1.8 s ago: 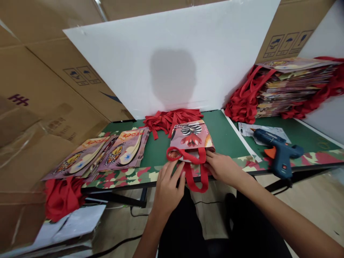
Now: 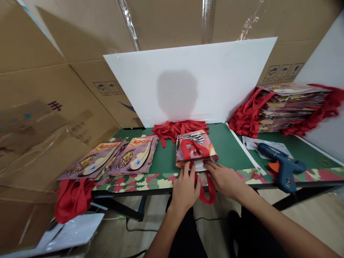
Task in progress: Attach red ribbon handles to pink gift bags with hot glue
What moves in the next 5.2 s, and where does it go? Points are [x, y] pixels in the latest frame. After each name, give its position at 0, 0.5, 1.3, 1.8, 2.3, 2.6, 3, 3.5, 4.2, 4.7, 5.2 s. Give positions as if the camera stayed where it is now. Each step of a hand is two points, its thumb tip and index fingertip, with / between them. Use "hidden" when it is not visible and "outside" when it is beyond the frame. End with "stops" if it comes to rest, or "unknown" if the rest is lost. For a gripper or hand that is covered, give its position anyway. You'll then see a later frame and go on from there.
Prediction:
blue hot glue gun: [283, 163] [283, 163] [292, 168] [233, 177] [217, 171] [214, 170] [217, 170] [223, 171] [216, 170] [220, 171] [222, 170]
left hand: [196, 177]/[194, 166] [196, 170]/[194, 160] [196, 170]/[190, 164] [197, 172]/[185, 159] stops
right hand: [211, 172]/[203, 165] [207, 174]/[201, 166] [288, 176]/[287, 173] [234, 198]/[230, 188] [215, 182]/[211, 180] [210, 181]/[206, 181] [214, 182]/[214, 186] [219, 181]/[220, 184] [213, 182]/[210, 182] [218, 181]/[217, 182] [221, 182]/[224, 188]

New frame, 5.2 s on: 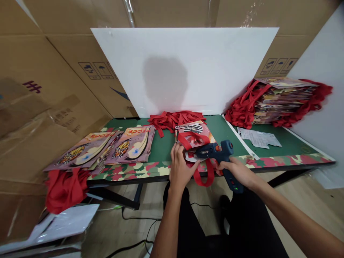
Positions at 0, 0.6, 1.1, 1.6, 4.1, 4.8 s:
blue hot glue gun: [220, 156] [225, 155] [231, 158] [225, 159] [223, 148] [219, 154]
pink zebra-print gift bag with red handles: [194, 139] [193, 141] [192, 142] [193, 141] [193, 131] [193, 135]
left hand: [198, 159]/[185, 144] [198, 160]/[186, 145] [199, 160]/[185, 145] [199, 160]/[184, 144] [199, 151]/[183, 136] [196, 156]/[183, 141]
right hand: [219, 166]/[222, 172] [225, 167]/[235, 174] [225, 169]/[228, 172] [221, 170]/[223, 168] [225, 158]/[219, 157] [221, 163]/[216, 162]

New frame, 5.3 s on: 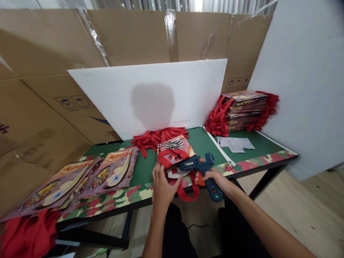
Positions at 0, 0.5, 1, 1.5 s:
blue hot glue gun: [201, 168] [215, 171] [216, 171] [207, 175]
right hand: [204, 177]/[198, 176] [214, 181]/[208, 178] [214, 184]/[211, 180] [206, 189]/[205, 189]

